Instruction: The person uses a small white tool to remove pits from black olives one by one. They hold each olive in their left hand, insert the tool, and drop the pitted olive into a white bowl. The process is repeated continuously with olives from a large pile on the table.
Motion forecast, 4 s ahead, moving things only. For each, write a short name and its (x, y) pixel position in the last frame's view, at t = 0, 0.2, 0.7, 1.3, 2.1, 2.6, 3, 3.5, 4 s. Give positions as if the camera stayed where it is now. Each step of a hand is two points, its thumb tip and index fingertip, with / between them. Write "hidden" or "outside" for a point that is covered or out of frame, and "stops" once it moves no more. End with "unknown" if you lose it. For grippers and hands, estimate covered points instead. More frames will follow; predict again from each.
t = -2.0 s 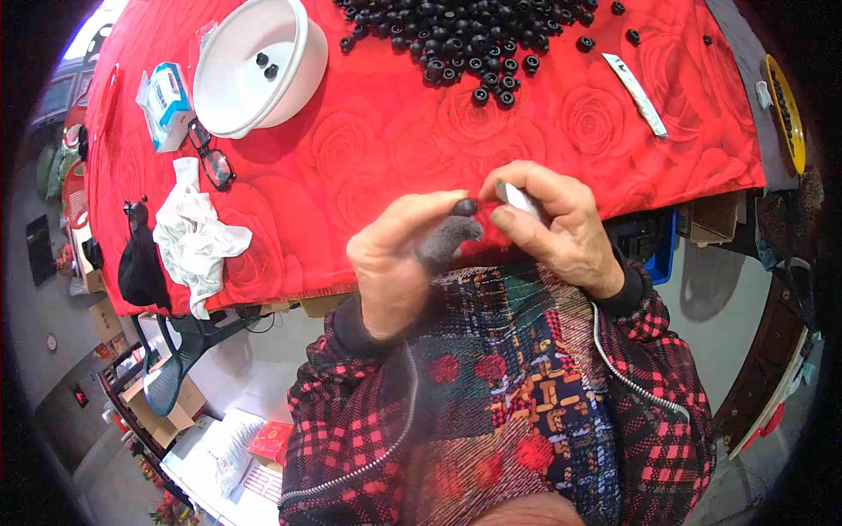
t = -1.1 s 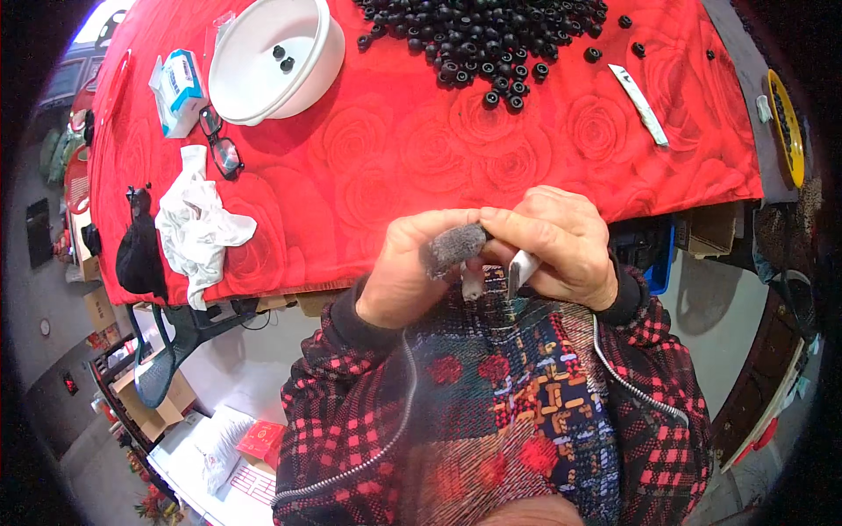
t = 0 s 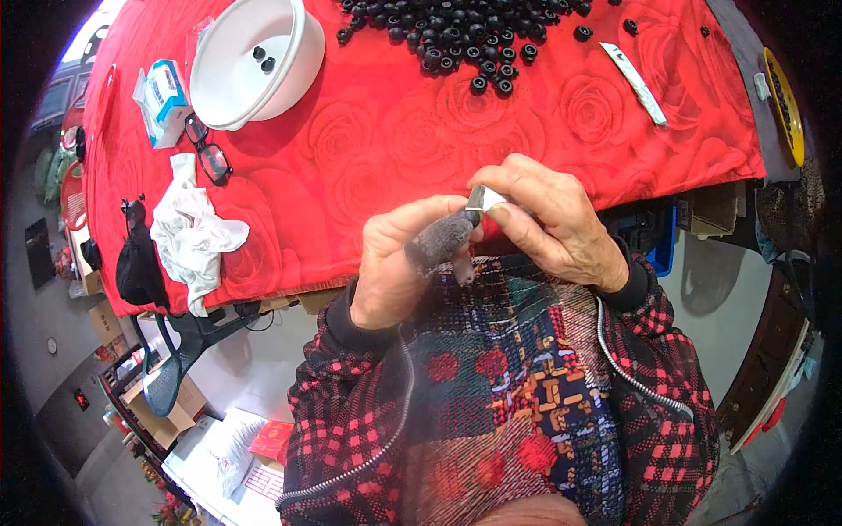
small white-handled blade tool: (484, 199) (486, 200) (486, 199) (481, 211) (542, 146) (544, 148) (510, 197) (517, 261) (526, 285)
black olive-like bead: (471, 217) (472, 217) (473, 217) (367, 134) (246, 60) stops
black olive-like bead: (479, 84) (479, 84) (479, 84) (479, 84) (479, 84) (483, 141) (484, 197) (487, 247) (487, 233)
left hand: (449, 227)/(471, 205) (451, 225)/(473, 208) (450, 216)/(471, 203) (456, 212)/(472, 203) (410, 73)/(413, 60) (472, 115)/(477, 111) (452, 182)/(479, 173) (470, 261)/(495, 248) (470, 243)/(495, 219)
right hand: (495, 212)/(483, 187) (497, 212)/(484, 190) (495, 217)/(482, 196) (481, 218)/(469, 181) (537, 153)/(543, 129) (535, 156)/(541, 127) (490, 211)/(482, 176) (498, 258)/(481, 227) (502, 266)/(498, 227)

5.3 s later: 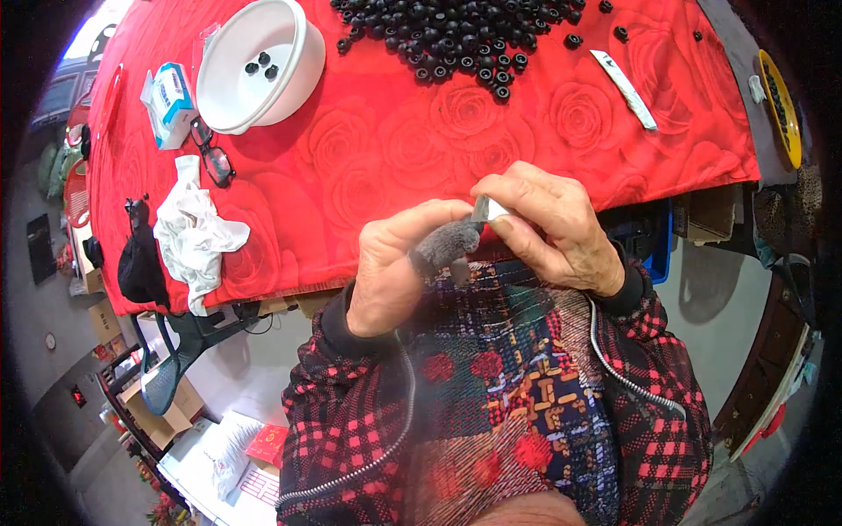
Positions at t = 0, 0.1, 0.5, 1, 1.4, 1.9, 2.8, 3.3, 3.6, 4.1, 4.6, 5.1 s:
small white-handled blade tool: (489, 209) (490, 210) (505, 228) (492, 207) (482, 190) (484, 190) (495, 228) (511, 224) (489, 200) (510, 252) (504, 291) (476, 205)
black olive-like bead: (475, 225) (475, 225) (440, 198) (464, 211) (466, 211) (466, 210) (472, 214) (455, 204) (453, 193) (468, 231) (457, 219) (460, 225)
left hand: (458, 237)/(475, 212) (457, 237)/(475, 213) (427, 208)/(440, 190) (447, 221)/(462, 198) (447, 219)/(464, 200) (449, 220)/(467, 199) (451, 222)/(476, 209) (450, 227)/(445, 193) (444, 217)/(439, 184) (456, 253)/(472, 231) (438, 236)/(459, 216) (439, 234)/(460, 213)

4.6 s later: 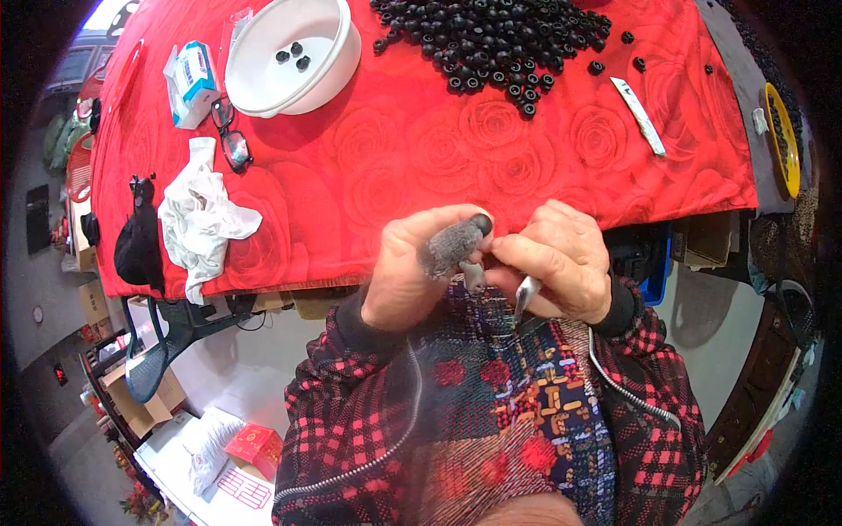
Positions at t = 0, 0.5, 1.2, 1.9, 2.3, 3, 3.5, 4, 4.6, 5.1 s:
small white-handled blade tool: (526, 293) (503, 211) (501, 212) (485, 223) (536, 169) (533, 172) (535, 189) (506, 252) (518, 288) (503, 227)
black olive-like bead: (482, 224) (482, 230) (483, 229) hidden hidden (288, 59) stops
black olive-like bead: (455, 84) (455, 84) (455, 84) (455, 84) (455, 84) (471, 140) (483, 188) (482, 242) (492, 254) (486, 244)
left hand: (465, 237)/(485, 220) (465, 235)/(485, 218) (464, 230)/(484, 216) (472, 235)/(481, 200) (257, 87)/(253, 73) (466, 99)/(459, 81) (447, 174)/(477, 164) (474, 256)/(492, 223) (474, 254)/(495, 239) (474, 257)/(489, 235)
right hand: (494, 271)/(496, 236) (510, 224)/(501, 197) (505, 224)/(497, 196) (483, 229)/(482, 188) (533, 180)/(537, 151) (533, 182)/(540, 153) (512, 204)/(509, 170) (502, 259)/(482, 221) (508, 278)/(499, 241) (509, 243)/(500, 209)

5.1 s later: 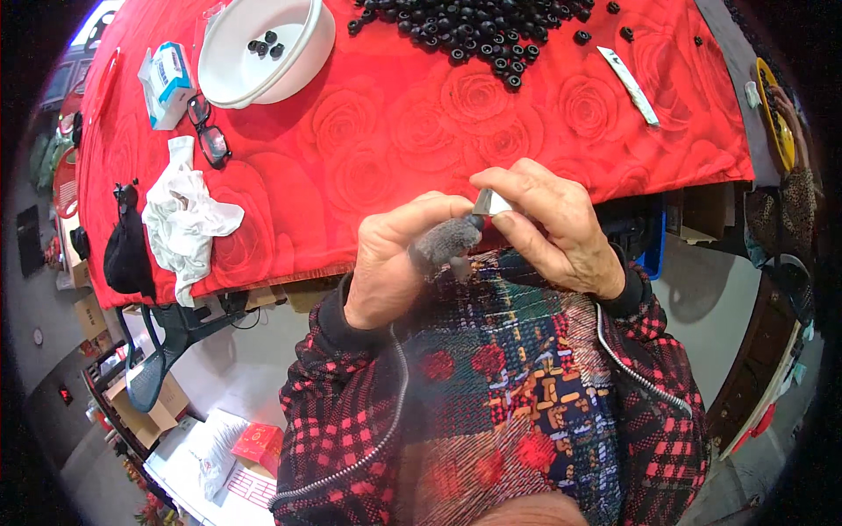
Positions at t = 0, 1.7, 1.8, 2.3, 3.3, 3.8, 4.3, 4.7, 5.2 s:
small white-handled blade tool: (491, 203) (516, 182) (500, 181) (507, 234) (486, 184) (487, 184) (489, 181) (485, 190) (495, 172)
black olive-like bead: (474, 221) (461, 183) (467, 180) (476, 227) (467, 202) (473, 198) (477, 192) (467, 180) (468, 185)
left hand: (463, 236)/(477, 212) (458, 205)/(453, 177) (457, 205)/(456, 172) (462, 238)/(478, 228) (445, 209)/(469, 197) (443, 199)/(474, 187) (443, 188)/(478, 185) (440, 182)/(469, 180) (444, 194)/(464, 176)
right hand: (499, 220)/(487, 184) (496, 206)/(491, 178) (472, 202)/(470, 180) (489, 251)/(472, 215) (496, 197)/(483, 169) (496, 198)/(485, 172) (496, 193)/(485, 170) (494, 200)/(485, 179) (503, 185)/(493, 156)

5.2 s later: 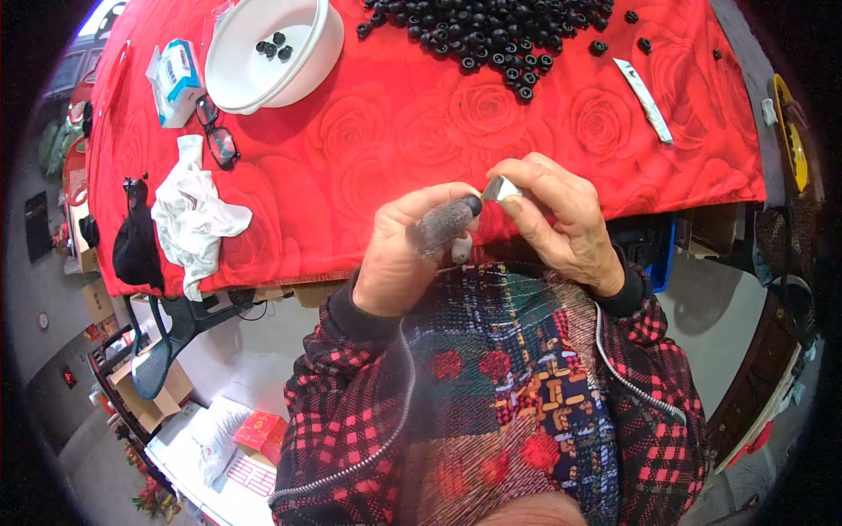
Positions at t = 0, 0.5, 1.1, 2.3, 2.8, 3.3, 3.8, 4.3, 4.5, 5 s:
small white-handled blade tool: (501, 189) (493, 196) (505, 183) (551, 250) (564, 277) (521, 205) (513, 205) (509, 202) (507, 198) (517, 206)
black olive-like bead: (472, 204) (471, 207) (469, 198) (509, 236) (510, 233) (503, 227) (497, 225) (496, 221) (494, 217) (477, 202)
left hand: (448, 211)/(470, 191) (446, 212)/(468, 193) (437, 207)/(463, 186) (485, 238)/(509, 224) (502, 252)/(514, 228) (492, 248)/(510, 218) (481, 241)/(501, 213) (477, 230)/(496, 205) (474, 227)/(495, 204) (454, 206)/(479, 196)
right hand: (508, 203)/(499, 173) (501, 211)/(490, 180) (500, 206)/(496, 169) (503, 253)/(502, 217) (509, 263)/(526, 232) (526, 223)/(510, 183) (521, 221)/(502, 183) (514, 213)/(500, 181) (512, 209)/(497, 179) (516, 224)/(500, 190)

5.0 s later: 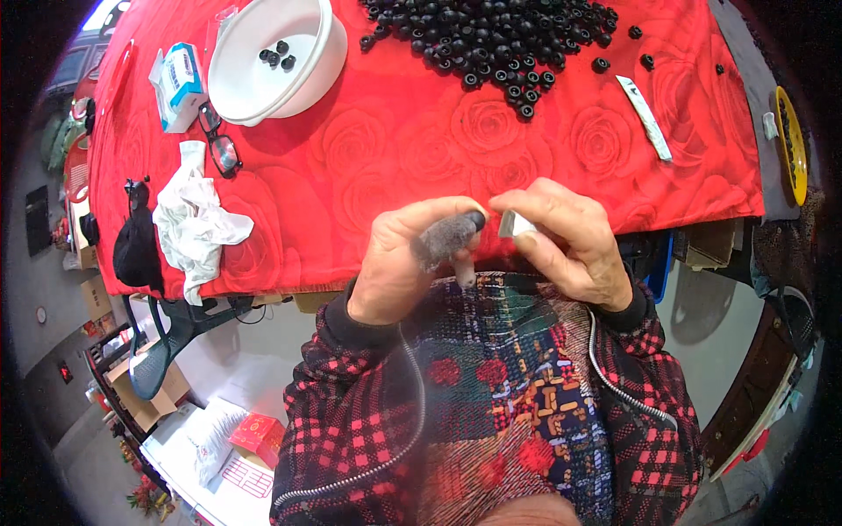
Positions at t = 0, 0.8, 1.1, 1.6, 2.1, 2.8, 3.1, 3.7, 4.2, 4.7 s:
small white-handled blade tool: (516, 225) (499, 213) (499, 214) (497, 212) (522, 208) (509, 275) (505, 303) (502, 300) (536, 191) (570, 192)
black olive-like bead: (476, 220) (484, 233) (483, 231) (483, 228) (465, 209) (473, 255) (469, 245) (469, 242) (262, 106) (256, 100)
left hand: (454, 224)/(479, 213) (463, 233)/(484, 218) (460, 234)/(483, 216) (462, 230)/(482, 214) (456, 229)/(461, 200) (464, 267)/(479, 252) (461, 257)/(479, 247) (461, 258)/(475, 228) (264, 126)/(254, 101) (401, 76)/(397, 56)
right hand: (515, 243)/(499, 209) (507, 227)/(493, 200) (505, 227)/(493, 201) (502, 224)/(492, 201) (498, 231)/(495, 201) (484, 274)/(473, 240) (471, 276)/(476, 242) (477, 277)/(474, 237) (533, 184)/(536, 162) (553, 174)/(564, 160)

